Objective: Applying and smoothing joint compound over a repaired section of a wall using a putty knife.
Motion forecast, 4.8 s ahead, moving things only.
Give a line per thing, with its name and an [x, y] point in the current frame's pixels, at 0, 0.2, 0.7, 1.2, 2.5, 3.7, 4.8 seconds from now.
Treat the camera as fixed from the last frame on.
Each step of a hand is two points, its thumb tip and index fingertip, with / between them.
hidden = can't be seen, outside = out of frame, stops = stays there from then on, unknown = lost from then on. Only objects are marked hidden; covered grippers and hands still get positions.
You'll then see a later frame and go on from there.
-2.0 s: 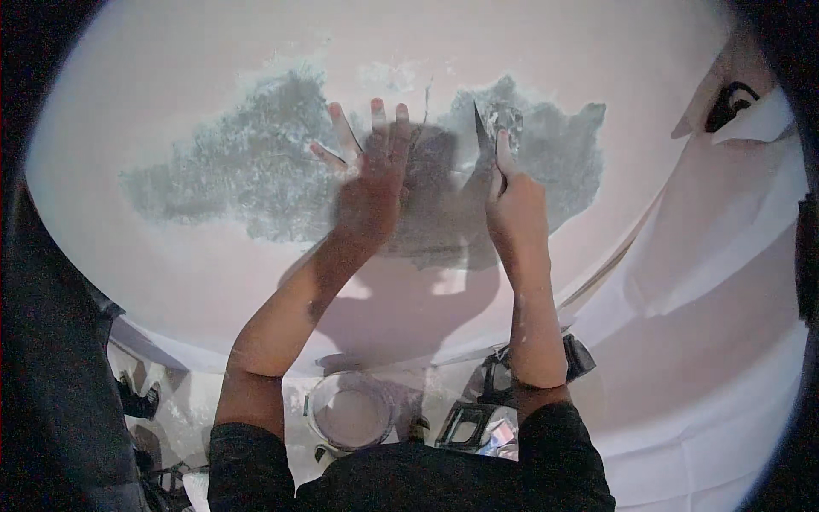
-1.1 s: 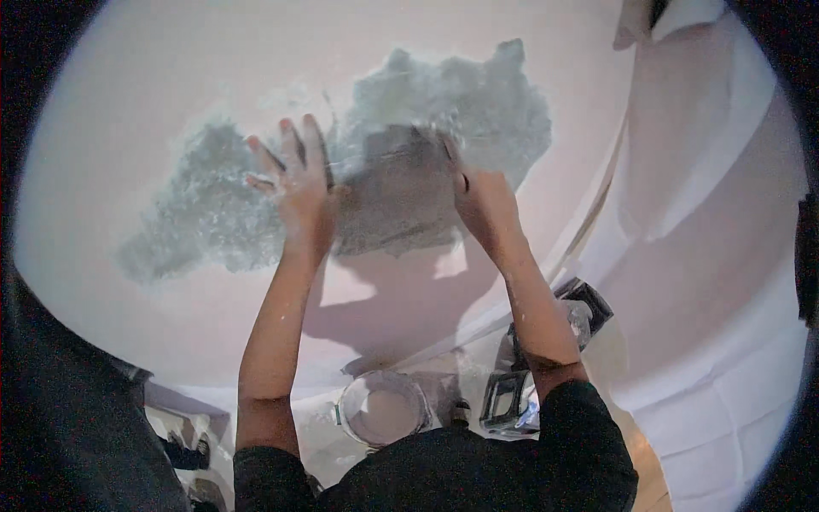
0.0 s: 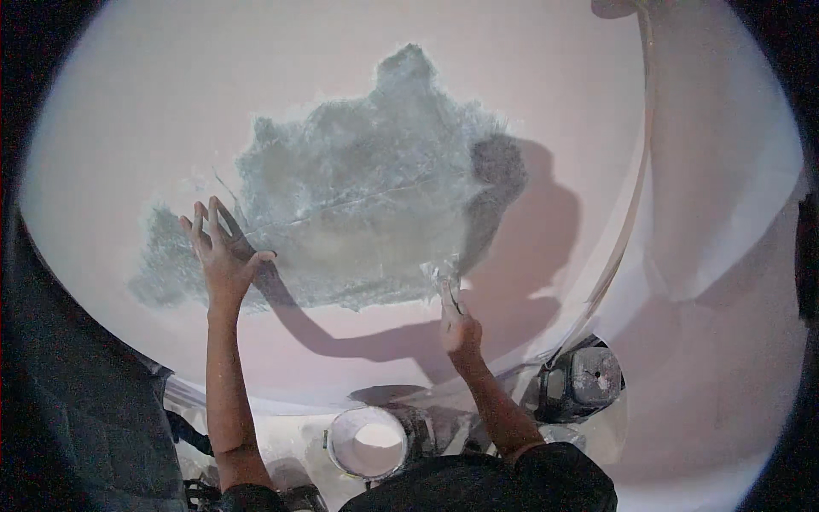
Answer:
metal putty knife with orange handle: [447, 289] [457, 230] [450, 318] [405, 212] [298, 251] [265, 259] [204, 242]
left hand: [278, 256]/[214, 201] [281, 251]/[216, 194] [276, 249]/[212, 197] [271, 250]/[212, 194] [223, 310]/[185, 270] [197, 317]/[168, 287] [187, 333]/[173, 310]
right hand: [447, 316]/[447, 284] [457, 268]/[459, 239] [448, 345]/[454, 333] [414, 252]/[404, 210] [304, 277]/[292, 241] [277, 293]/[265, 257] [214, 267]/[196, 227]

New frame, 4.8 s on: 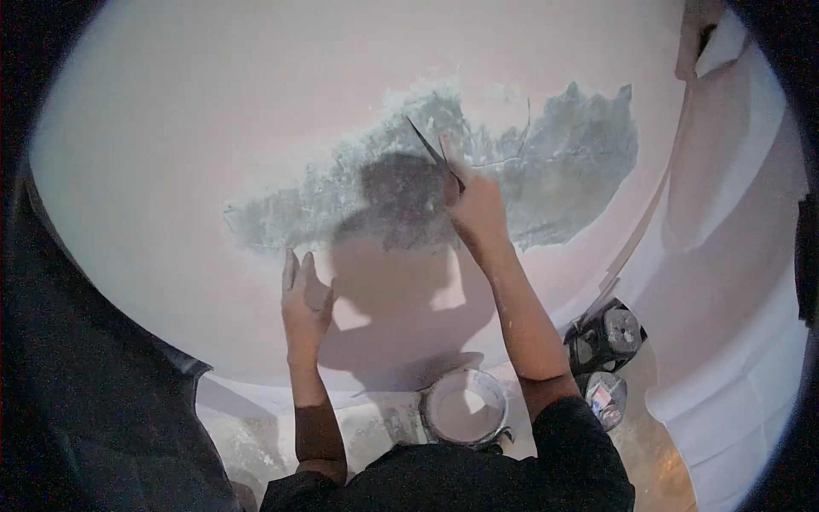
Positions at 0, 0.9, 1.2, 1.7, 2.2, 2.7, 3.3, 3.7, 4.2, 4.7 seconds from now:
metal putty knife with orange handle: [448, 156] [427, 217] [430, 273] [448, 311] [475, 340] [477, 209] [479, 189] [487, 184] [496, 185] [500, 186]
left hand: [331, 288]/[310, 256] [331, 289]/[315, 269] [334, 289]/[324, 272] [442, 299]/[429, 284] [362, 272]/[363, 267] [486, 317]/[481, 301] [499, 271]/[481, 239] [505, 267]/[486, 228] [508, 272]/[489, 237] [516, 276]/[498, 240]
right hand: [449, 187]/[444, 138] [428, 243]/[431, 242] [429, 290]/[429, 290] [469, 320]/[448, 331] [491, 342]/[487, 356] [479, 217]/[481, 232] [484, 201]/[488, 219] [489, 191]/[492, 211] [498, 190]/[502, 214] [498, 195]/[501, 213]

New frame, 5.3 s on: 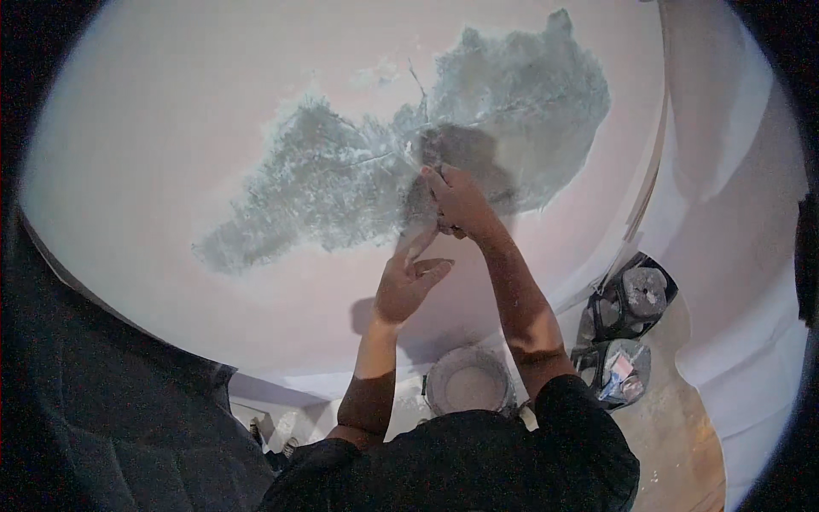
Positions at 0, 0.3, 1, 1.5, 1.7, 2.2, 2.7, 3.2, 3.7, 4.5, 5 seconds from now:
metal putty knife with orange handle: [427, 161] [435, 160] [463, 260] [504, 412] [460, 439] [421, 438] [474, 432] [538, 388] [543, 184] [553, 87] [567, 92]
left hand: [444, 267]/[431, 227] [453, 268]/[445, 233] [486, 323]/[473, 298] [496, 408]/[494, 400] [437, 435]/[436, 429] [404, 464]/[404, 462] [480, 435]/[485, 432] [545, 402]/[549, 408] [557, 204]/[556, 220] [573, 104]/[566, 108] [499, 112]/[484, 113]
right hand: [425, 168]/[436, 191] [431, 167]/[444, 187] [465, 278]/[468, 286] [505, 422]/[502, 426] [473, 448]/[469, 445] [442, 457]/[442, 449] [493, 454]/[491, 443] [539, 435]/[539, 415] [576, 199]/[568, 203] [550, 70]/[544, 78] [558, 68]/[549, 75]

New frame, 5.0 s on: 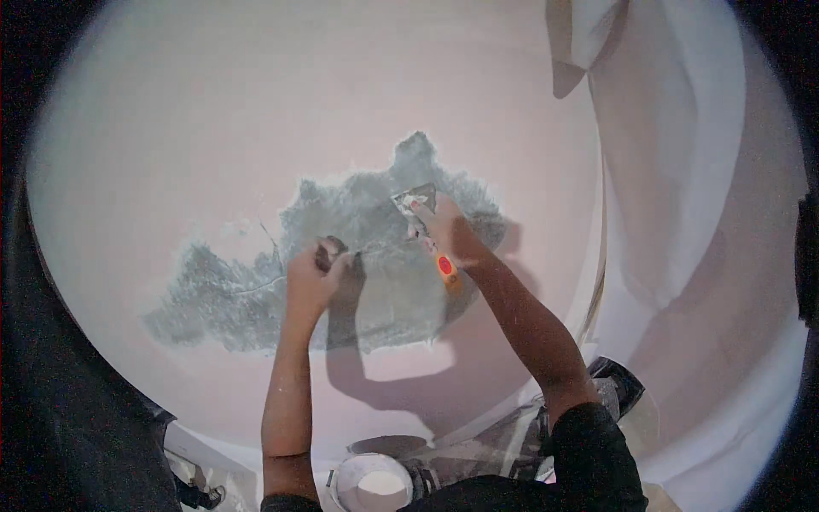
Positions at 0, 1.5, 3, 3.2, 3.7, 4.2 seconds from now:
metal putty knife with orange handle: [426, 228] [437, 226] [414, 216] [414, 220] [410, 221] [409, 267]
left hand: [344, 258]/[331, 258] [315, 270]/[299, 259] [311, 271]/[297, 257] [310, 271]/[297, 258] [311, 270]/[298, 259] [427, 322]/[429, 334]
right hand: [414, 203]/[410, 210] [419, 206]/[428, 219] [399, 183]/[403, 205] [401, 189]/[406, 211] [393, 191]/[402, 211] [406, 247]/[407, 246]

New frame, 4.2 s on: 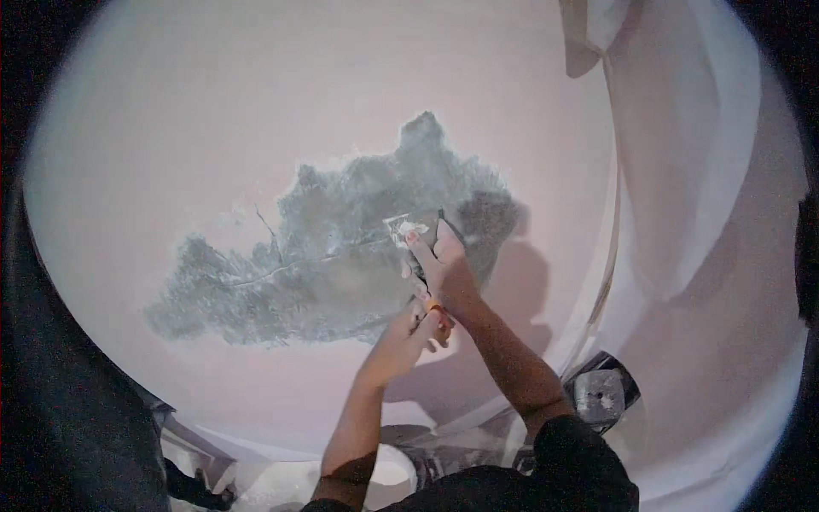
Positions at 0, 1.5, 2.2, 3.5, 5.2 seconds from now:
metal putty knife with orange handle: [417, 256] [371, 239] [354, 255] [235, 299] [228, 306]
left hand: [436, 315]/[438, 326] [247, 302]/[223, 245] [233, 315]/[210, 264] [200, 338]/[165, 300] [195, 330]/[166, 304]
right hand: [414, 235]/[415, 234] [385, 277]/[372, 251] [354, 277]/[349, 248] [239, 322]/[234, 292] [226, 319]/[231, 292]

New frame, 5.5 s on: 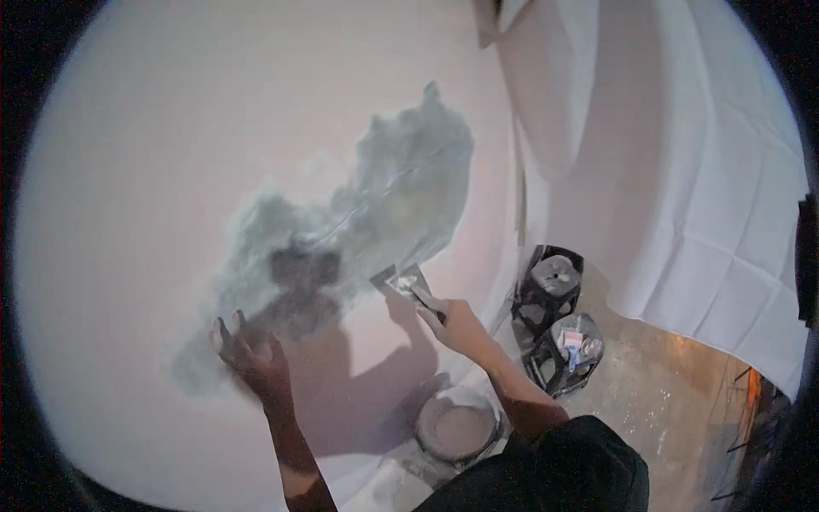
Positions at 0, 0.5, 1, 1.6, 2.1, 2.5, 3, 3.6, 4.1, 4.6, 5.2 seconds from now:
metal putty knife with orange handle: [415, 292] [492, 206] [443, 168] [437, 168] [441, 176] [427, 144] [416, 141] [408, 152] [393, 153] [390, 163] [382, 175]
left hand: [269, 331]/[236, 314] [392, 236]/[379, 201] [383, 236]/[377, 186] [379, 239]/[373, 190] [377, 242]/[368, 190] [375, 238]/[368, 191] [365, 234]/[361, 193] [350, 260]/[324, 208] [352, 261]/[328, 204] [354, 255]/[330, 210] [330, 251]/[320, 210]
right hand: [422, 314]/[418, 288] [498, 222]/[491, 205] [454, 190]/[445, 184] [450, 193]/[447, 190] [452, 194]/[451, 194] [442, 169]/[436, 162] [430, 169]/[420, 142] [421, 175]/[412, 158] [403, 180]/[394, 170] [396, 178]/[388, 157] [386, 185]/[381, 166]

